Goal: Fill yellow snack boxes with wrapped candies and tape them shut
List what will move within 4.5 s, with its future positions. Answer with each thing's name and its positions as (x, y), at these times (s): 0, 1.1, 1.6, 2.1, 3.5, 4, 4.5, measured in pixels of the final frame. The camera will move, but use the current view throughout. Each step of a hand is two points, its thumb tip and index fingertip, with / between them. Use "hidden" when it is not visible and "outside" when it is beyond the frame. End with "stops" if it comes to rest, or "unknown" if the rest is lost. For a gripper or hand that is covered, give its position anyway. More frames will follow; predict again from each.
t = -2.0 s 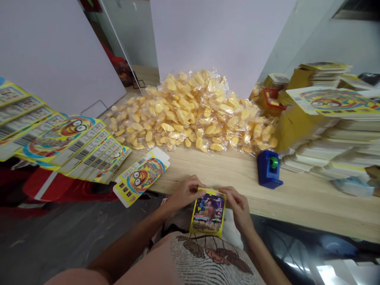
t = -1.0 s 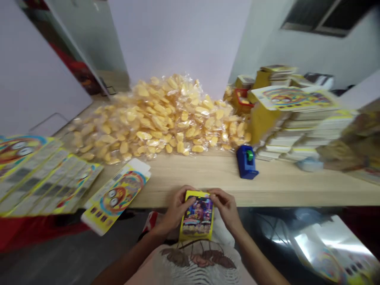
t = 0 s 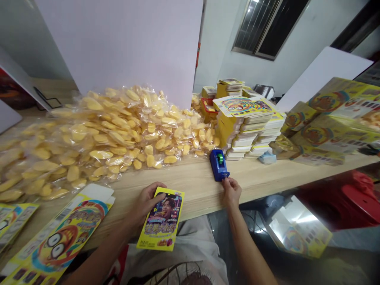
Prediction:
yellow snack box: (161, 219) (159, 231) (50, 237) outside stops
yellow snack box: (64, 236) (64, 236) (64, 236) (64, 236) (150, 207) (166, 208) (164, 226)
left hand: (167, 196)/(165, 190) (162, 215)/(168, 204) outside/(54, 215) (9, 235)/(1, 211) (157, 216)/(137, 187) (159, 222)/(158, 200) (153, 212)/(154, 208)
right hand: (227, 178)/(226, 180) (175, 205)/(176, 211) unknown

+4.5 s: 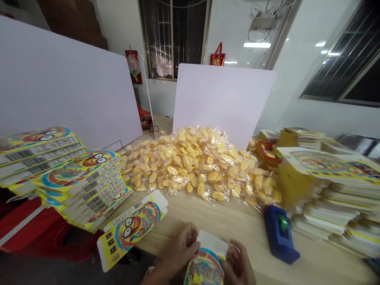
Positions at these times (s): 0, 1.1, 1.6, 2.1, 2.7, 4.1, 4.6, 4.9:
yellow snack box: (205, 265) (208, 284) (212, 281) (209, 259) (198, 268) (205, 268) (205, 265) (205, 265)
left hand: (199, 241)/(201, 236) (206, 251)/(205, 254) (210, 247)/(211, 245) (216, 229)/(215, 228) (223, 252)/(224, 252) (201, 247)/(202, 226) (204, 190)/(202, 183) unknown

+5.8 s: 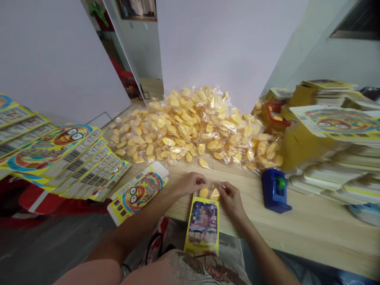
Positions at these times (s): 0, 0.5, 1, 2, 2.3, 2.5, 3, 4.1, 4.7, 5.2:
yellow snack box: (203, 224) (201, 224) (201, 223) (201, 223) (201, 223) (201, 230) (201, 225) (200, 244) (203, 245) (208, 232)
clear packet of yellow candies: hidden hidden (201, 152) (211, 178) (204, 192) (204, 194) hidden hidden hidden hidden
left hand: (206, 185)/(207, 185) (200, 197)/(198, 198) (203, 150)/(198, 143) (205, 170)/(205, 170) (202, 190)/(203, 190) (203, 197)/(201, 197) (199, 214)/(197, 194) (200, 215)/(199, 213) (202, 222)/(203, 216) (214, 209)/(212, 201)
right hand: (218, 187)/(217, 188) (210, 194)/(216, 201) (201, 168)/(202, 164) (219, 174)/(222, 173) (210, 193)/(210, 196) (204, 202)/(204, 188) (208, 209)/(211, 194) (214, 219)/(215, 219) (219, 222)/(217, 227) (290, 199)/(287, 201)

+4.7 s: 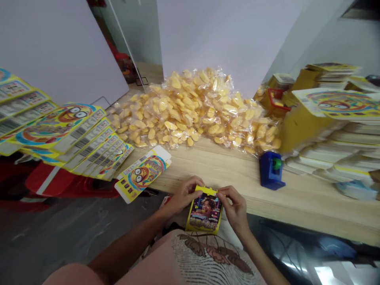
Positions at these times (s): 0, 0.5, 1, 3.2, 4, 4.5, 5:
yellow snack box: (205, 211) (210, 201) (208, 196) (43, 117) stops
yellow snack box: (143, 173) (143, 173) (143, 173) (143, 173) (143, 180) (145, 175) (206, 198)
left hand: (203, 194)/(204, 190) (215, 184)/(213, 178) (214, 180)/(213, 171) (131, 146)/(126, 131) (160, 188)/(149, 160) (157, 185)/(146, 156) (205, 182)/(205, 175)
right hand: (219, 194)/(217, 199) (283, 175)/(281, 178) (281, 182)/(277, 182) (202, 189)/(199, 182) (154, 167)/(157, 164) (166, 164)/(173, 158) (223, 185)/(223, 175)

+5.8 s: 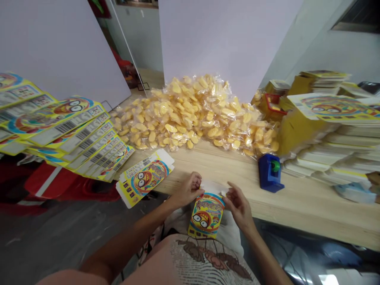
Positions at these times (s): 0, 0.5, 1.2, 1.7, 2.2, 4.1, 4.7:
yellow snack box: (207, 212) (205, 217) (206, 217) (207, 198) (205, 194) (198, 180) (201, 187)
left hand: (205, 190)/(206, 181) (204, 197)/(206, 195) (203, 198)/(205, 202) (206, 170)/(205, 164) (215, 169)/(212, 166) (190, 173)/(191, 156) (169, 112)/(169, 107)
right hand: (225, 197)/(226, 185) (220, 202)/(218, 197) (220, 204)/(217, 203) (280, 176)/(278, 179) (279, 186)/(272, 188) unknown

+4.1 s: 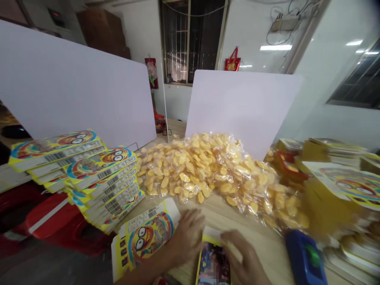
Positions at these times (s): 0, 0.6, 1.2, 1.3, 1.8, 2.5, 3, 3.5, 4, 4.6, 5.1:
yellow snack box: (214, 261) (218, 275) (218, 275) (218, 275) (218, 275) (218, 275) (218, 275) (218, 275) (218, 275) (221, 284) outside
clear packet of yellow candies: hidden (198, 167) (221, 212) (222, 216) (221, 234) hidden hidden hidden hidden hidden hidden
clear packet of yellow candies: hidden hidden hidden hidden hidden hidden (248, 182) (231, 217) (225, 235) hidden hidden
left hand: (203, 242)/(206, 218) (190, 163)/(191, 159) (216, 201)/(214, 204) (215, 205)/(212, 206) (216, 229)/(215, 229) (236, 165)/(235, 160) (237, 174)/(239, 171) (227, 202)/(228, 211) (224, 223)/(222, 227) (219, 258)/(214, 253) (219, 268)/(214, 246)

